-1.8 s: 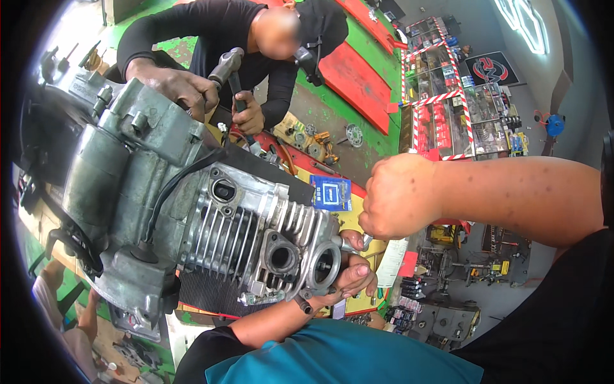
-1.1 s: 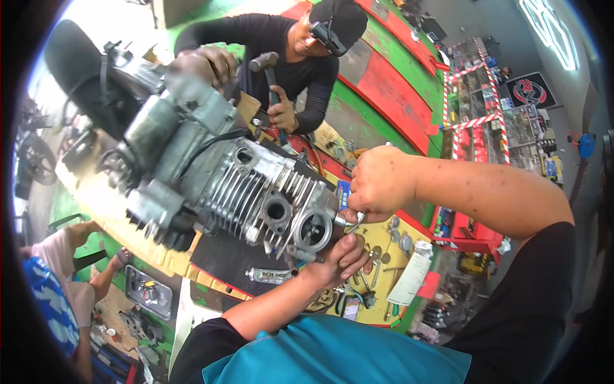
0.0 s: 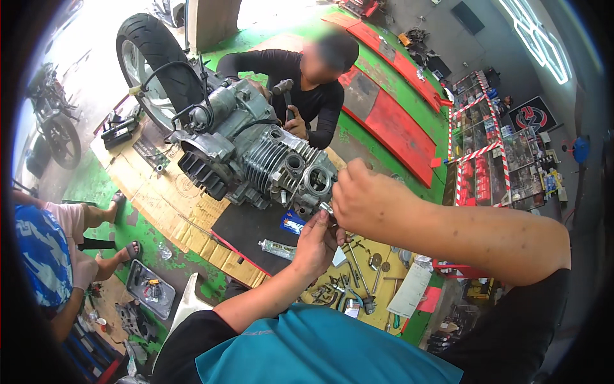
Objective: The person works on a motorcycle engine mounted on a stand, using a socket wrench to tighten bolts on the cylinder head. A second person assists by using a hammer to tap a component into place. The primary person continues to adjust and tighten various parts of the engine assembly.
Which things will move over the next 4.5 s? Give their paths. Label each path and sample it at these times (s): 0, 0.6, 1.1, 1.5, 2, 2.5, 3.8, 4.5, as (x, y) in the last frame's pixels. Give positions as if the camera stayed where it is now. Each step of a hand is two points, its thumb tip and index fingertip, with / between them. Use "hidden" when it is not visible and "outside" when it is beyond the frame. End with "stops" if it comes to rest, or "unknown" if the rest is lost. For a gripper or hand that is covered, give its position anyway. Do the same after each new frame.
L-shaped metal socket wrench: (331, 208) (346, 202) (350, 200) (351, 200) (346, 201) (343, 194) (350, 205) (356, 194)
left hand: (323, 211)/(338, 209) (328, 210)/(339, 203) (340, 225)/(339, 216) (339, 240)/(343, 228) (332, 239)/(344, 234) (318, 211)/(331, 206) (330, 207)/(347, 208) (333, 206)/(342, 205)
right hand: (358, 207)/(360, 198) (364, 195)/(359, 186) (355, 198)/(300, 158) (361, 206)/(296, 165) (339, 216)/(303, 172) (328, 201)/(330, 150) (371, 202)/(372, 192) (375, 182)/(374, 176)

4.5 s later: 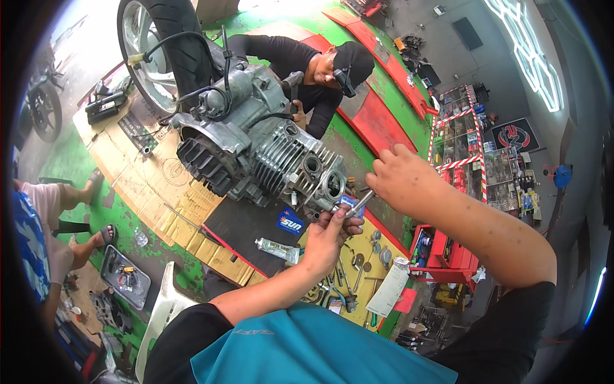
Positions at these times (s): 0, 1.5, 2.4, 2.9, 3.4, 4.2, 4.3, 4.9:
L-shaped metal socket wrench: (364, 201) (359, 211) (358, 211) (354, 212) (351, 196) (351, 211) (351, 208) (364, 205)
left hand: (339, 210)/(346, 210) (350, 246)/(348, 231) (345, 258)/(345, 242) (345, 256)/(344, 244) (331, 212)/(338, 205) (330, 210)/(344, 205) (330, 209)/(343, 204) (346, 220)/(348, 218)
right hand: (385, 191)/(384, 186) (359, 204)/(310, 168) (358, 213)/(312, 175) (349, 217)/(315, 180) (344, 199)/(347, 162) (375, 203)/(376, 195) (372, 199)/(373, 191) (374, 191)/(348, 162)

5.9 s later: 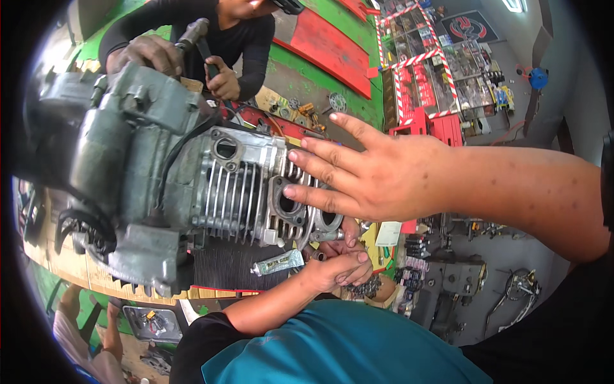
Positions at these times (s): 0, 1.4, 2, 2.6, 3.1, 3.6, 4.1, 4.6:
L-shaped metal socket wrench: hidden (363, 222) (361, 216) (359, 209) (350, 195) (342, 180) (336, 170) (334, 165)
left hand: (365, 254)/(354, 241) (357, 272)/(351, 254) (357, 273)/(349, 256) (355, 269)/(348, 252) (323, 228)/(334, 204) (340, 216)/(338, 179) (317, 180)/(327, 171) (312, 176)/(321, 171)
right hand: (346, 206)/(291, 185) (336, 213)/(286, 201) (339, 199)/(287, 204) (350, 205)/(290, 206) (333, 196)/(306, 174) (343, 169)/(343, 157) (351, 177)/(357, 159) (349, 163)/(350, 148)

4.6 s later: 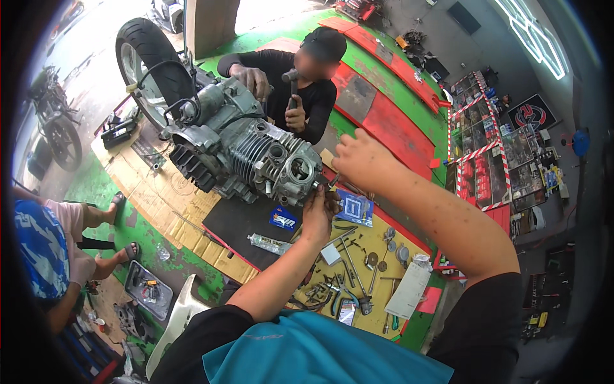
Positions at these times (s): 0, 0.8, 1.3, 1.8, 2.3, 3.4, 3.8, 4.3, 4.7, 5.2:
L-shaped metal socket wrench: (336, 180) (340, 180) (340, 191) (338, 196) (336, 194) (327, 187) (336, 199) (323, 199) (325, 191) (330, 189)
left hand: (319, 185)/(329, 187) (329, 194)/(331, 196) (328, 209)/(326, 221) (324, 212)/(328, 221) (323, 208)/(327, 212) (321, 194)/(323, 192) (319, 206)/(328, 200) (302, 208)/(313, 207) stops
right hand: (345, 178)/(347, 167) (349, 177)/(342, 163) (347, 182)/(354, 174) (341, 190)/(352, 178) (339, 189)/(346, 185) (323, 189)/(330, 181) (348, 200)/(353, 191) (337, 198)/(337, 185) (337, 189)/(337, 174) (339, 182)/(331, 168)

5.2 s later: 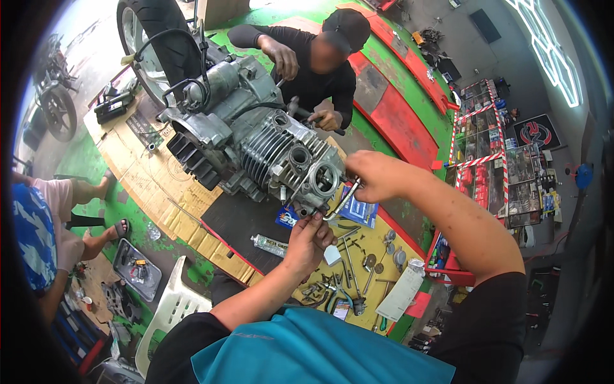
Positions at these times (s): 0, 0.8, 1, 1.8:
L-shaped metal socket wrench: (347, 196) (358, 195) (360, 193) hidden
left hand: (317, 213)/(325, 216) (335, 236)/(329, 233) (337, 244)/(323, 248) (330, 267)/(322, 277)
right hand: (358, 189)/(350, 173) (343, 140)/(352, 164) (346, 140)/(351, 162) (338, 151)/(342, 176)

